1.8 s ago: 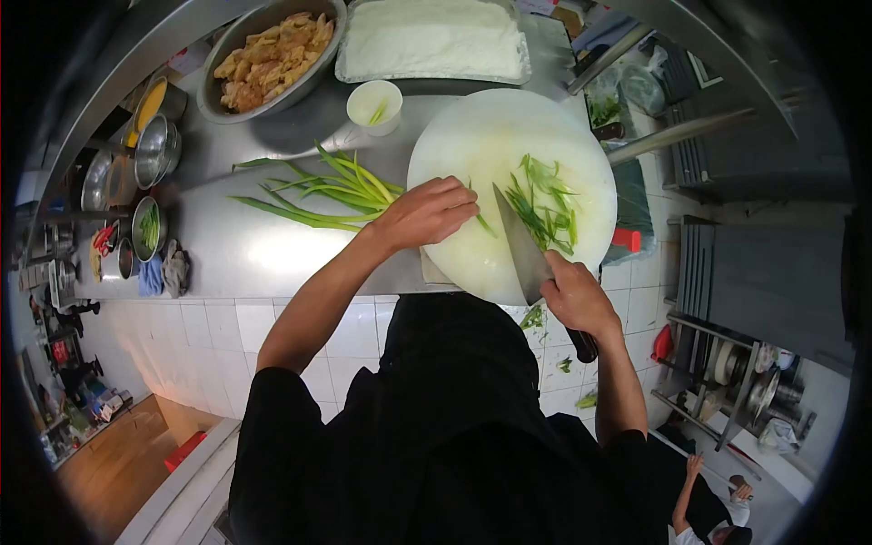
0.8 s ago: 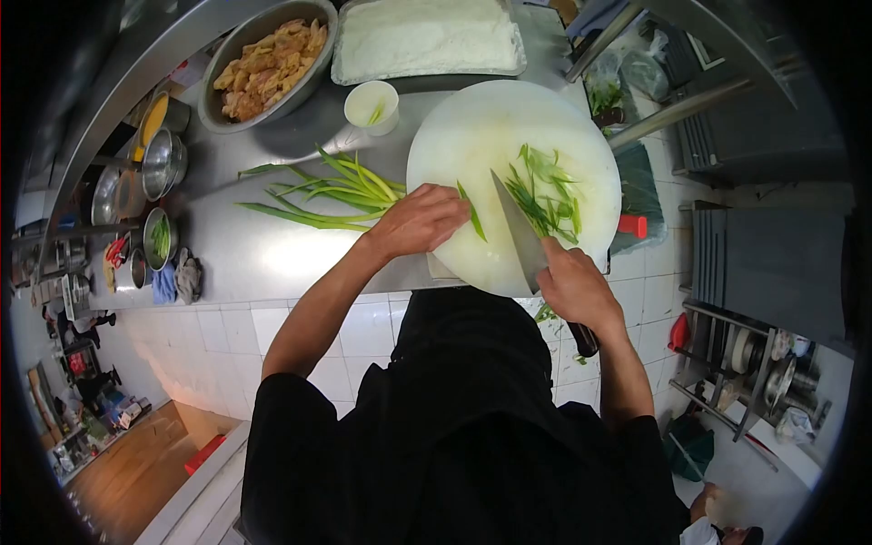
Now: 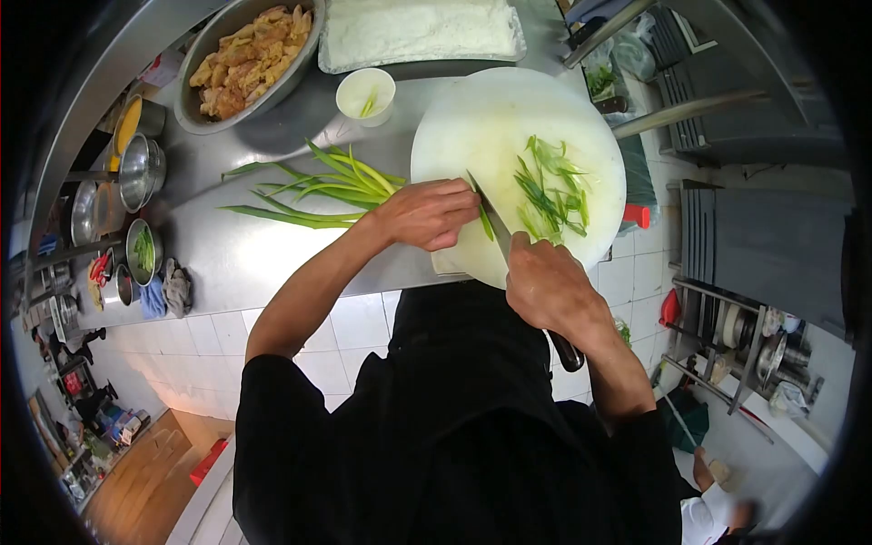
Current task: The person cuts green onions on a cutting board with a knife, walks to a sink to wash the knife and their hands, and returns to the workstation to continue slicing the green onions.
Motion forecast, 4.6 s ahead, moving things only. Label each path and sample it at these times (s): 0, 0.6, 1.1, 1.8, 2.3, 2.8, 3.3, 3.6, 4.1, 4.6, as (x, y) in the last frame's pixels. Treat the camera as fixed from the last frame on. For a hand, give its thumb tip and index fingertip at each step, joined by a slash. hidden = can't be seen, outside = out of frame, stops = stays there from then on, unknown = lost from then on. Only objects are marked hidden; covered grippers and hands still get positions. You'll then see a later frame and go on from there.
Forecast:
kitchen knife with black handle: (512, 256) (551, 235) (509, 240) (503, 229) (567, 243) (583, 233) (510, 192) (486, 185) (602, 185) (644, 241)
short green onion leaf: (484, 218) (484, 212) (484, 212) (480, 211) (476, 202) (474, 211) (451, 214) (443, 221) (501, 192) hidden
left hand: (450, 227)/(473, 213) (454, 228)/(475, 213) (447, 225)/(471, 210) (447, 222)/(466, 208) (450, 185)/(463, 173) (467, 205)/(458, 199) (440, 225)/(437, 215) (431, 231)/(431, 226) (487, 203)/(481, 194) (660, 271)/(681, 232)
right hand: (523, 272)/(528, 261) (563, 247)/(565, 233) (523, 254)/(526, 243) (514, 240)/(520, 228) (582, 269)/(569, 244) (600, 257)/(586, 226) (531, 212)/(523, 184) (503, 194)/(489, 172) (610, 214)/(607, 176) (653, 268)/(670, 259)

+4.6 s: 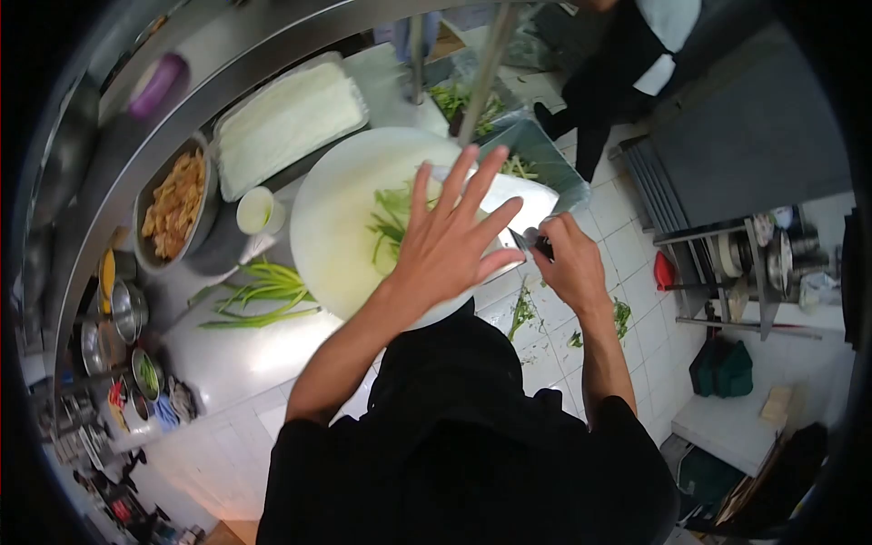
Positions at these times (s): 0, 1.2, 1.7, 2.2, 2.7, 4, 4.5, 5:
kitchen knife with black handle: (507, 229) (556, 228) (531, 232) (529, 250) (531, 240) (542, 259) (516, 267) (435, 268)
pile of dark green onion slices: (395, 222) (412, 227) (411, 230) (413, 229) (420, 231) (421, 242) (386, 234) (397, 238)
white paper cup: (259, 211) (259, 211) (259, 211) (268, 229) (270, 240) stops
left hand: (511, 253)/(511, 202) (436, 299)/(446, 282) (388, 263)/(394, 251) (284, 262)/(283, 239) (387, 219)/(407, 192) (422, 255)/(420, 235) (398, 248)/(356, 209) (419, 235)/(400, 217)
right hand: (535, 250)/(544, 232) (571, 258)/(575, 248) (550, 260)/(554, 249) (550, 283)/(554, 270) (551, 269)/(556, 256) (562, 285)/(563, 275) (540, 272)/(541, 269) (449, 260)/(456, 253)

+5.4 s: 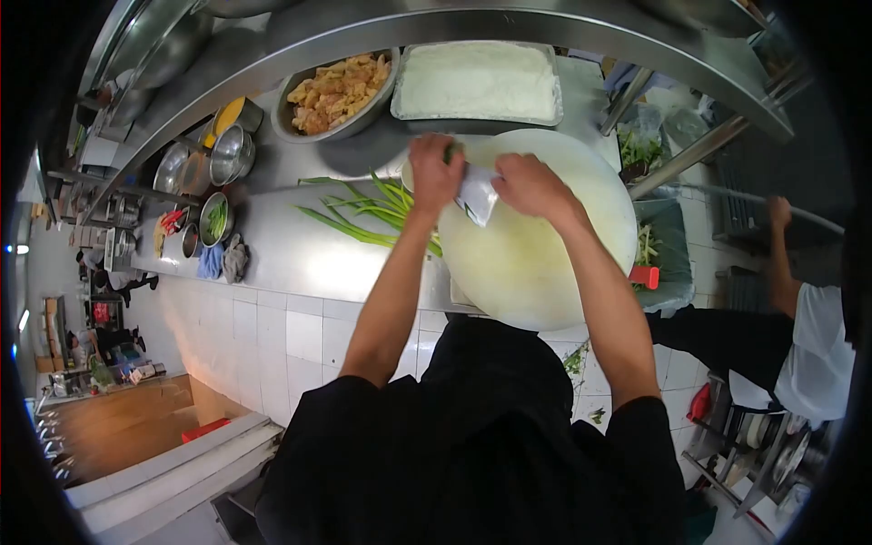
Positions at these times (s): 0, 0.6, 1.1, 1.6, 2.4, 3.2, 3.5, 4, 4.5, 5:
kitchen knife with black handle: (480, 191) (589, 250) (606, 282) (610, 286) (605, 308) (582, 282) (581, 273) (626, 223) (474, 148) (578, 171)
pile of dark green onion slices: (451, 157) (437, 169) (427, 177) stops
long green onion stalk: (362, 234) (362, 234) (362, 234) (362, 234) (362, 234) (363, 237) (364, 256) (466, 242) (466, 257) (466, 257)
left hand: (459, 151)/(453, 142) (435, 177)/(437, 169) (411, 151)/(408, 141) (417, 174)/(410, 175) (425, 147)/(416, 143) (397, 252)/(400, 241) (398, 252)/(401, 244) (529, 257)/(533, 246) (475, 203)/(454, 158) (392, 200)/(393, 183)
right hand: (501, 184)/(505, 176) (617, 262)/(622, 259) (630, 301)/(633, 302) (634, 303)/(638, 305) (627, 327)/(630, 330) (602, 322)/(602, 296) (601, 307)/(600, 286) (642, 256)/(641, 235) (489, 168)/(490, 150) (596, 202)/(596, 181)

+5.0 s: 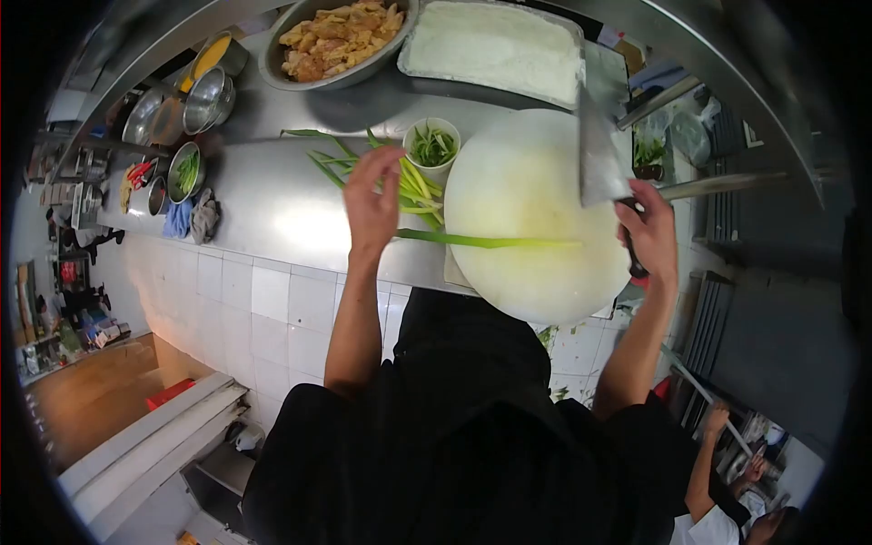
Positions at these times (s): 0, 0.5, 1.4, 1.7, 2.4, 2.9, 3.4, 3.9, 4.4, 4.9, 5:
kitchen knife with black handle: (605, 170) (633, 266) (581, 281) (573, 280) (538, 271) (538, 277) (538, 261) (533, 272) (521, 243) (559, 270) (565, 264)
long green onion stalk: (474, 241) (494, 240) (470, 222) (482, 221) (495, 201) (492, 196) stops
left hand: (399, 169)/(402, 150) (511, 239)/(520, 221) (489, 263)/(504, 257) (493, 258)/(510, 251) (501, 259)/(515, 251) (499, 260)/(512, 252) (493, 228)/(502, 223) (490, 232)/(502, 225) (493, 231)/(500, 225) (495, 219)/(498, 215) (497, 221)/(498, 216)
right hand: (618, 207)/(621, 184) (644, 296)/(643, 275) (595, 308)/(593, 294) (590, 296)/(584, 283) (553, 301)/(555, 291) (548, 292)/(553, 284) (550, 279)/(559, 272) (541, 298)/(546, 291) (530, 263)/(538, 259) (569, 283)/(576, 278) (569, 281)/(577, 273)

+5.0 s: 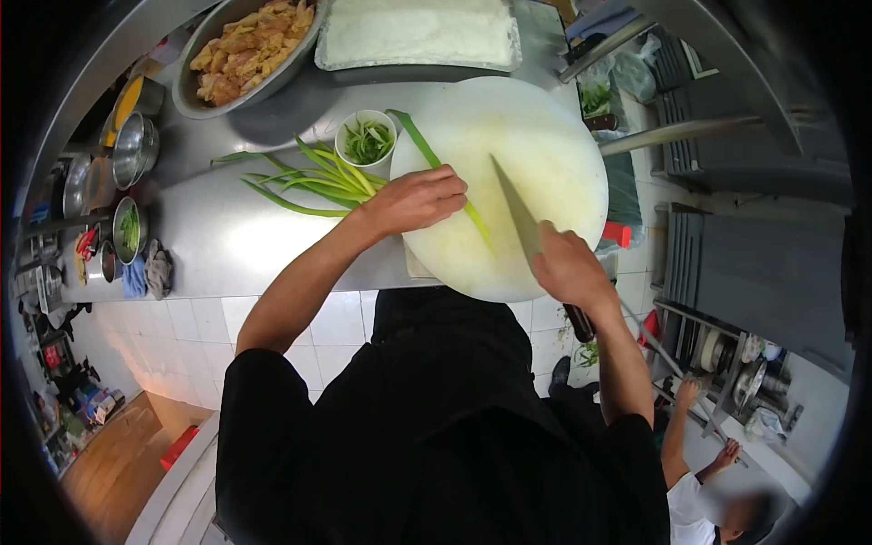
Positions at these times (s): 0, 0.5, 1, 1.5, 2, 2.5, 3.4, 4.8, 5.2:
kitchen knife with black handle: (531, 237) (486, 236) (481, 232) (514, 224) (534, 238) (497, 240) (519, 238) (538, 230) (502, 248)
right hand: (539, 255)/(545, 244) (495, 252)/(504, 244) (491, 250)/(502, 245) (528, 237)/(534, 228) (551, 259)/(548, 243) (513, 260)/(517, 253) (531, 254)/(536, 246) (545, 246)/(550, 240) (517, 268)/(522, 259)

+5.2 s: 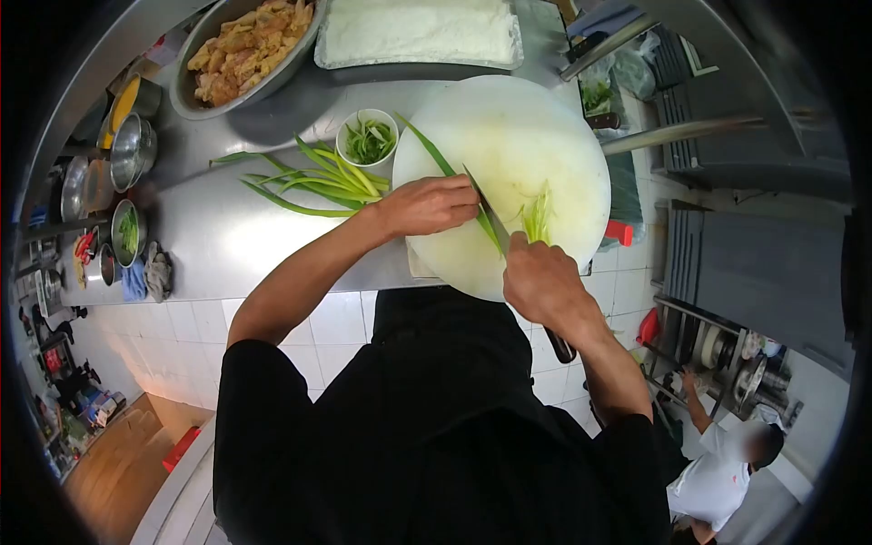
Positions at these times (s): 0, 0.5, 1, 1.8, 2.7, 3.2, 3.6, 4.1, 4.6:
kitchen knife with black handle: (505, 248) (497, 235) (511, 233) (482, 214) (508, 233) (492, 246) (495, 234) (489, 236) (481, 216)
long green onion stalk: (454, 177) (450, 174) (441, 164) (442, 162) (452, 180) (451, 178) (447, 167) (456, 176) (452, 169)
left hand: (458, 218)/(466, 212) (455, 218)/(465, 209) (443, 203)/(451, 197) (447, 207)/(451, 202) (448, 223)/(463, 211) (436, 227)/(460, 213) (426, 204)/(451, 193) (439, 215)/(459, 204) (439, 214)/(457, 203)
right hand: (522, 268)/(526, 259) (508, 246)/(514, 239) (521, 242)/(526, 236) (493, 227)/(503, 223) (517, 247)/(524, 238) (502, 264)/(507, 254) (501, 242)/(511, 232) (502, 259)/(507, 249) (493, 230)/(499, 223)

